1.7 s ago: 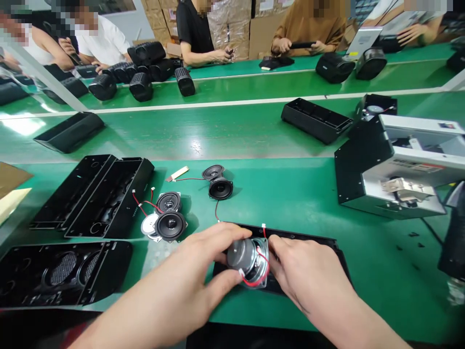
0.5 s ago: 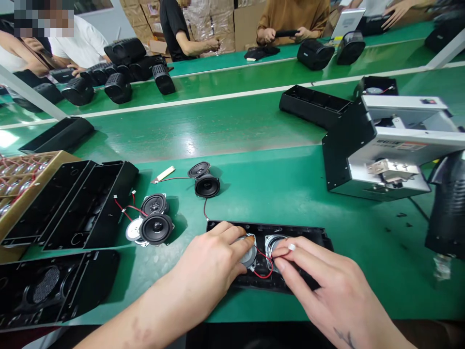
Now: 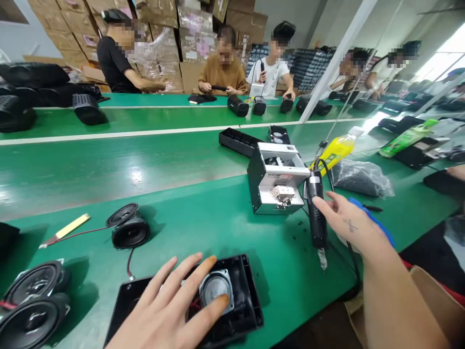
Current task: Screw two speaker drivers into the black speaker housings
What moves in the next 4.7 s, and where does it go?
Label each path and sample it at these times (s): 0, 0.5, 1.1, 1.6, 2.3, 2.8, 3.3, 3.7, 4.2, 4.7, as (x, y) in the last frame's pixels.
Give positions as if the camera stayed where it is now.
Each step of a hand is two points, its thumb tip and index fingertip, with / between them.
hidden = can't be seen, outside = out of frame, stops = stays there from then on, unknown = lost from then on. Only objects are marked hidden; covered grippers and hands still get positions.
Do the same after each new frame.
black electric screwdriver: (316, 211) (407, 219) (389, 118) (359, 138) (338, 162) (293, 168) (284, 172) (279, 185) (281, 185) (363, 138)
black speaker housing: (190, 310) (190, 310) (224, 263) (223, 264) (226, 264) (229, 262) (231, 260) (228, 262) (227, 262) (225, 262)
left hand: (202, 317)/(223, 290) (229, 300)/(234, 264) (222, 287)/(240, 257) (214, 289)/(241, 257) (232, 294)/(245, 259) (220, 290)/(243, 258) (235, 293)/(244, 258) (234, 290)/(243, 256) (236, 290)/(241, 254) (202, 272)/(234, 261)
right hand: (312, 196)/(316, 196) (458, 201)/(378, 189) (414, 127)/(342, 113) (380, 145)/(324, 128) (375, 154)/(297, 148) (312, 175)/(265, 164) (303, 178)/(257, 168) (294, 202)/(250, 190) (301, 196)/(252, 186) (399, 135)/(323, 133)

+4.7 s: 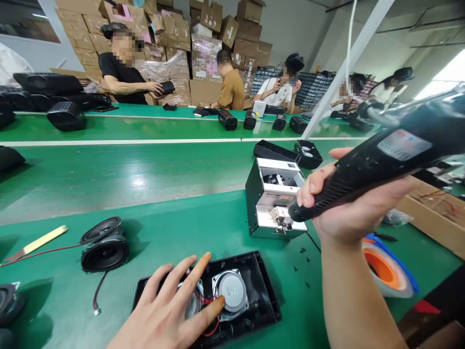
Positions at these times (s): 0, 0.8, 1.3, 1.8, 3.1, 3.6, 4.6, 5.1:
black electric screwdriver: (381, 163) (368, 179) hidden hidden (216, 230) (202, 249) (386, 153) (372, 172)
left hand: (183, 309)/(223, 297) (191, 339)/(224, 301) outside/(225, 307) outside/(222, 304) outside/(222, 297) outside/(222, 299) (189, 308)/(194, 285) unknown
right hand: (436, 165)/(329, 154) (445, 183)/(335, 163) unknown

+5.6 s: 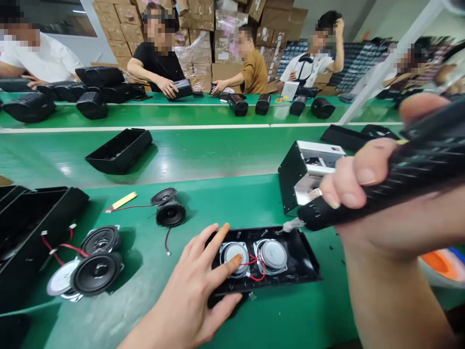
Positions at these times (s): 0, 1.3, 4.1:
black electric screwdriver: (396, 174) (272, 182) (342, 172)
black speaker housing: (258, 258) (256, 258) (268, 255)

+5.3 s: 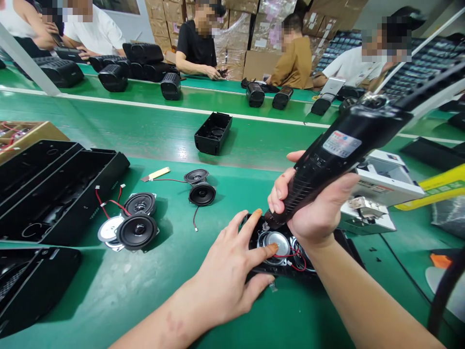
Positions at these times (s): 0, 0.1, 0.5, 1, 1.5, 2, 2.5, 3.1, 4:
black electric screwdriver: (331, 163) (324, 164) (318, 168) outside outside outside outside outside outside
left hand: (265, 277)/(279, 248) (265, 276)/(279, 248) (265, 275)/(278, 248) (253, 266)/(276, 242) (288, 293)/(318, 250) (299, 278)/(322, 255) (306, 282)/(322, 256) (306, 283)/(321, 255) (312, 284)/(321, 254)
right hand: (363, 169)/(288, 159) (358, 175)/(284, 165) (349, 184)/(280, 170) unknown

